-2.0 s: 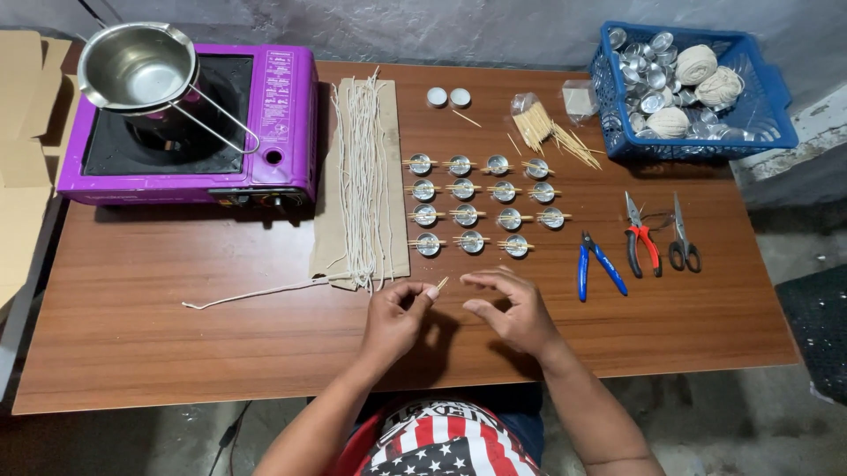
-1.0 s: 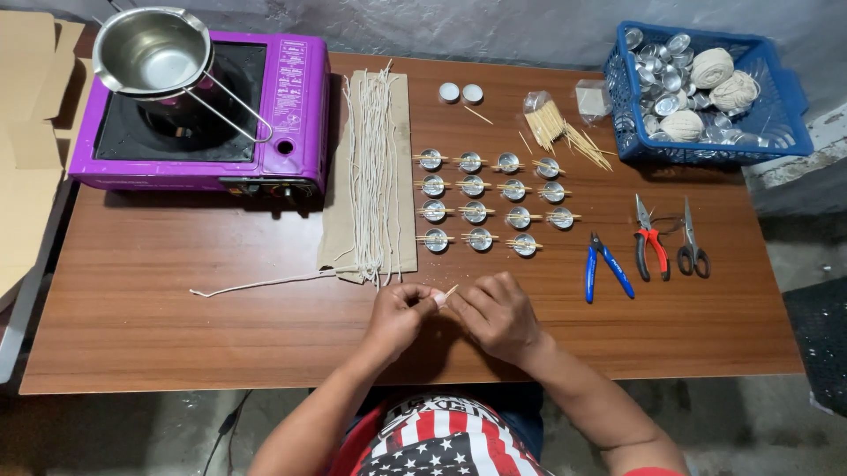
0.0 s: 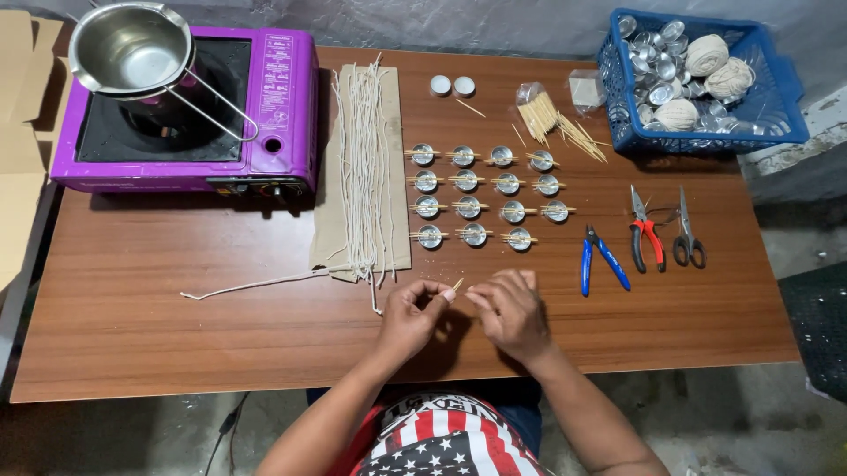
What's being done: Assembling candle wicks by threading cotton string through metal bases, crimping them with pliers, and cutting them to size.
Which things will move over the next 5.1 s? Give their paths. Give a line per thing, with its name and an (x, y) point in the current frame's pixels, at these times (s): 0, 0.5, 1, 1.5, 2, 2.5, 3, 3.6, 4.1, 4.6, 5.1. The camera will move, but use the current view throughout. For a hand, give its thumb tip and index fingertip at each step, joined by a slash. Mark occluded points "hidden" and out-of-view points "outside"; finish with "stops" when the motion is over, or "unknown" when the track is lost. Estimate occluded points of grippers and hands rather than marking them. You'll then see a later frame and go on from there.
small wooden toothpick bundle: (454, 288) (445, 278) (443, 268) (448, 274) (452, 275) (459, 275) (467, 276) (471, 275) (465, 276) (434, 260) (432, 263)
blue-handled flush cutters: (597, 255) (597, 252) (583, 263) (478, 302) (481, 294) (482, 292) (489, 295) (491, 296) (486, 297) (527, 278) (517, 281)
left hand: (454, 295)/(456, 289) (445, 283)/(444, 278) (443, 277)/(442, 273) (448, 284)/(440, 274) (454, 285)/(447, 272) (461, 283)/(453, 271) (468, 286)/(461, 277) (475, 287)/(469, 279) (466, 286)/(460, 278) (437, 270)/(431, 262) (435, 273)/(428, 263)
right hand: (467, 294)/(472, 294) (579, 266)/(602, 264) (573, 279)/(587, 287) (476, 323)/(491, 325) (473, 312)/(492, 315) (474, 307)/(485, 305) (480, 310)/(491, 309) (481, 307)/(494, 311) (477, 310)/(494, 312) (518, 289)/(538, 297) (506, 302)/(524, 292)

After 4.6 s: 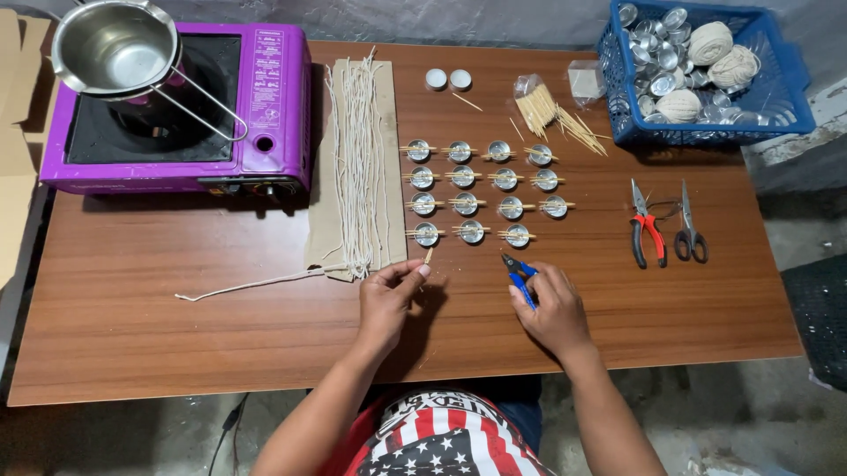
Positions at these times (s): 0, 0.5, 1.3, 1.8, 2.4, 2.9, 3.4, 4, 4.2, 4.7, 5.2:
small wooden toothpick bundle: (427, 259) (425, 262) (417, 263) (438, 278) (445, 288) (445, 291) (443, 295) (438, 279) (436, 280) (422, 315) (435, 292)
blue-handled flush cutters: (521, 276) (512, 279) (519, 277) (554, 261) (553, 268) stops
red and black needle-nose pliers: (644, 221) (644, 221) (644, 221) (644, 221) (644, 221) (644, 221) (644, 221) (644, 221) (644, 225) (644, 228) (695, 224)
left hand: (430, 269)/(424, 261) (428, 272)/(422, 262) (417, 273)/(412, 265) (439, 288)/(434, 279) (437, 296)/(435, 288) (436, 298)/(435, 293) (434, 300)/(433, 298) (433, 289)/(433, 283) (431, 288)/(432, 282) (420, 310)/(420, 309) (429, 301)/(431, 296)
right hand: (514, 286)/(534, 294) (502, 300)/(521, 289) (500, 326)/(502, 298) (516, 282)/(516, 279) (454, 281)/(451, 284) (453, 286)/(452, 288) (456, 288)/(455, 291) (617, 232)/(647, 235) (621, 233)/(645, 241) (640, 237)/(659, 238) (709, 239)/(692, 245)

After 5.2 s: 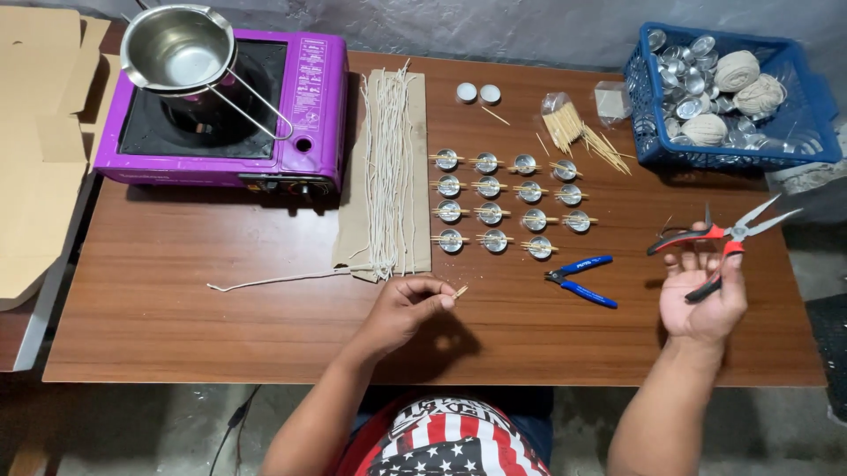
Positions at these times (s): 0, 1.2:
small wooden toothpick bundle: (458, 294) (474, 334)
red and black needle-nose pliers: (725, 238) (532, 332)
left hand: (452, 302)/(454, 298) (468, 327)/(473, 329)
right hand: (734, 257)/(715, 262) (528, 348)/(540, 338)

